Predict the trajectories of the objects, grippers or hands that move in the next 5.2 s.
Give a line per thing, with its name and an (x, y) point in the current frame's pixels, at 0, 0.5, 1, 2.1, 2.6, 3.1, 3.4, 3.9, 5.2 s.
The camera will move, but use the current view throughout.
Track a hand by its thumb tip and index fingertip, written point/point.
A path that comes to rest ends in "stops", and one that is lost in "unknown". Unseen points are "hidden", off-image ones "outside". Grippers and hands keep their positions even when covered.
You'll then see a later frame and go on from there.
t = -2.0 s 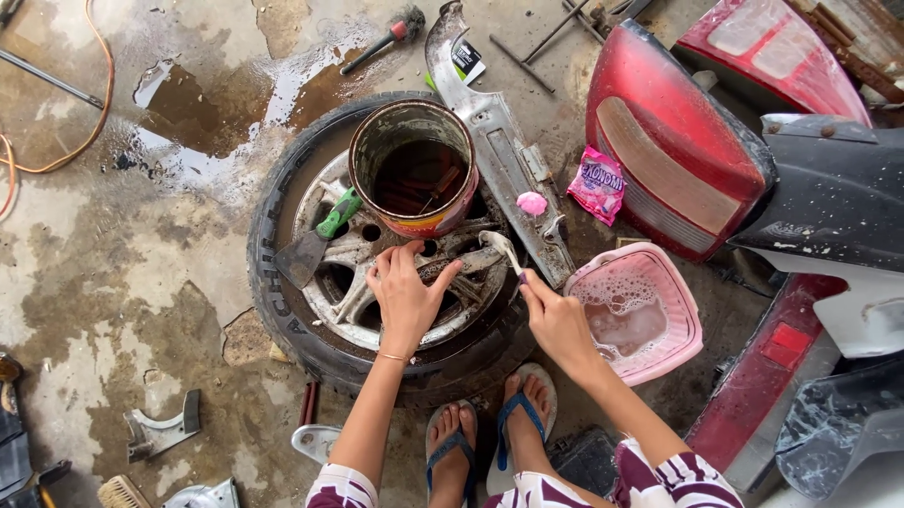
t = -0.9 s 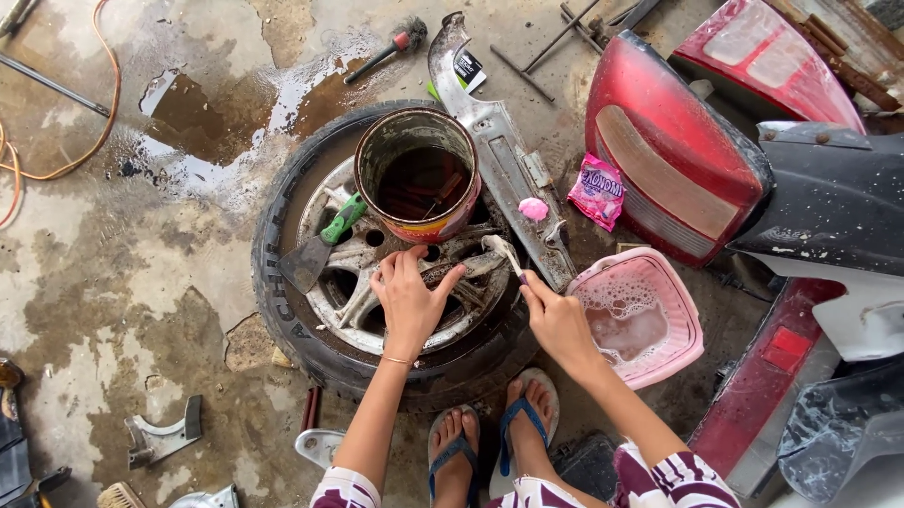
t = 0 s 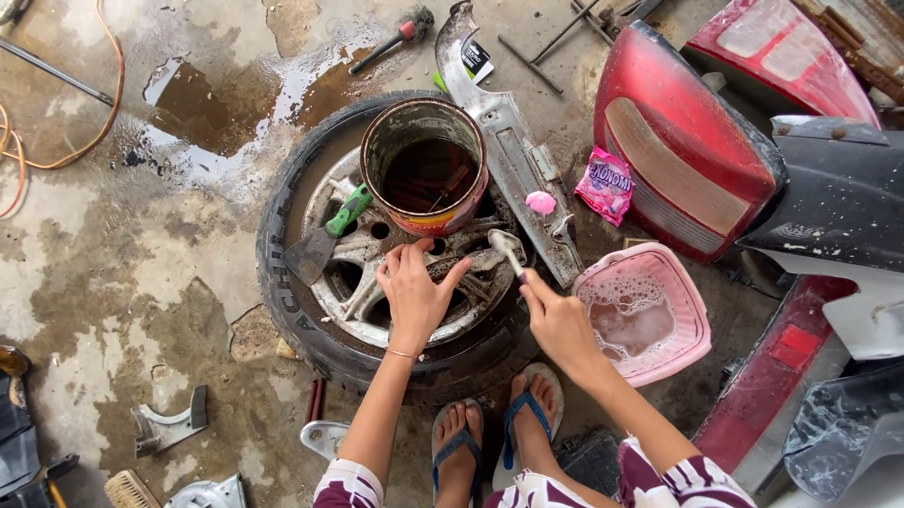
white toothbrush with purple grip: (514, 262) (525, 264) (515, 267) (498, 283) (514, 268) (518, 270) (517, 276) (520, 265) (501, 280)

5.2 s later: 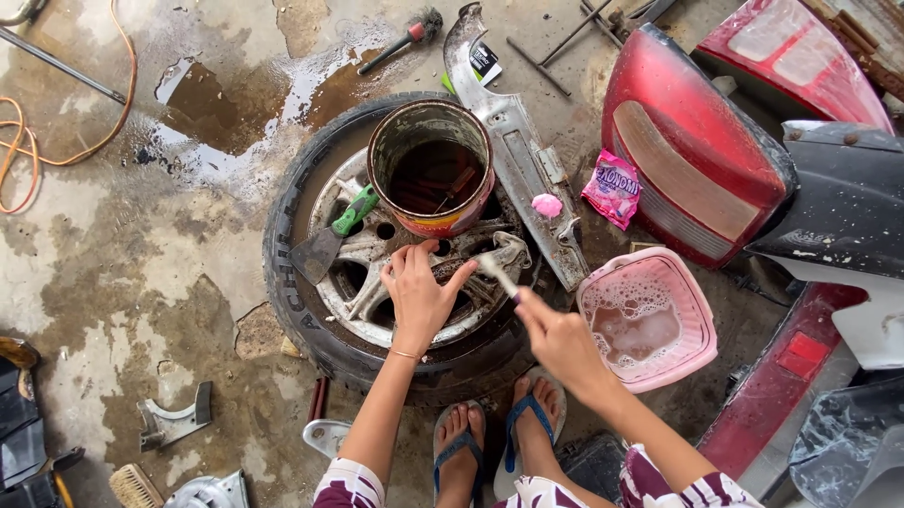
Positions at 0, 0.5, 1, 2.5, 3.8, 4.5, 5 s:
white toothbrush with purple grip: (506, 282) (524, 263) (529, 265) (513, 279) (525, 242) (524, 244) (533, 244)
left hand: (473, 265)/(435, 249) (474, 267)/(435, 249) (473, 266)/(437, 249) (470, 266)/(436, 250) (475, 271)/(459, 264) (473, 265)/(460, 258) (474, 264)/(461, 256)
right hand: (524, 311)/(520, 291) (524, 296)/(521, 279) (531, 299)/(526, 280) (530, 306)/(528, 286) (565, 245)/(543, 233) (564, 244)/(542, 229) (573, 248)/(573, 242)

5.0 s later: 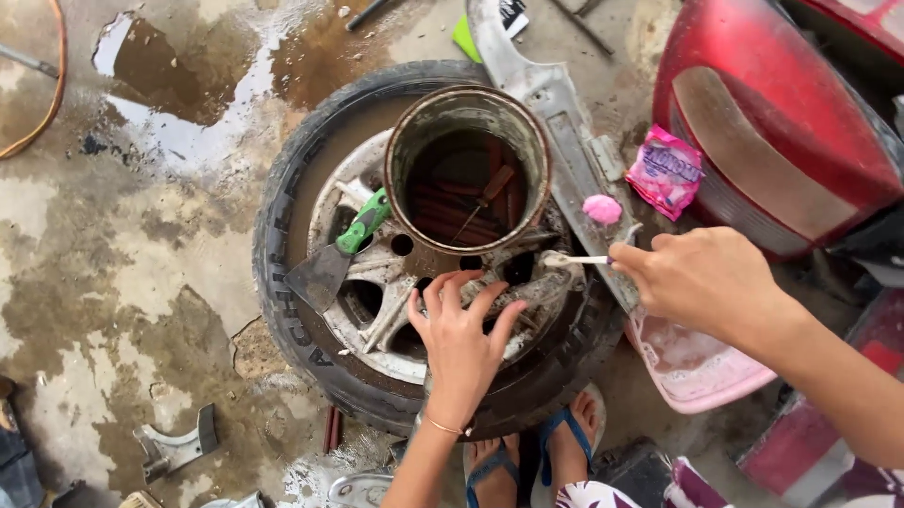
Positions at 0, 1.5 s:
white toothbrush with purple grip: (585, 260) (622, 248)
left hand: (522, 301)/(504, 288) (552, 293)/(548, 270)
right hand: (639, 267)/(637, 259) (654, 232)/(640, 245)

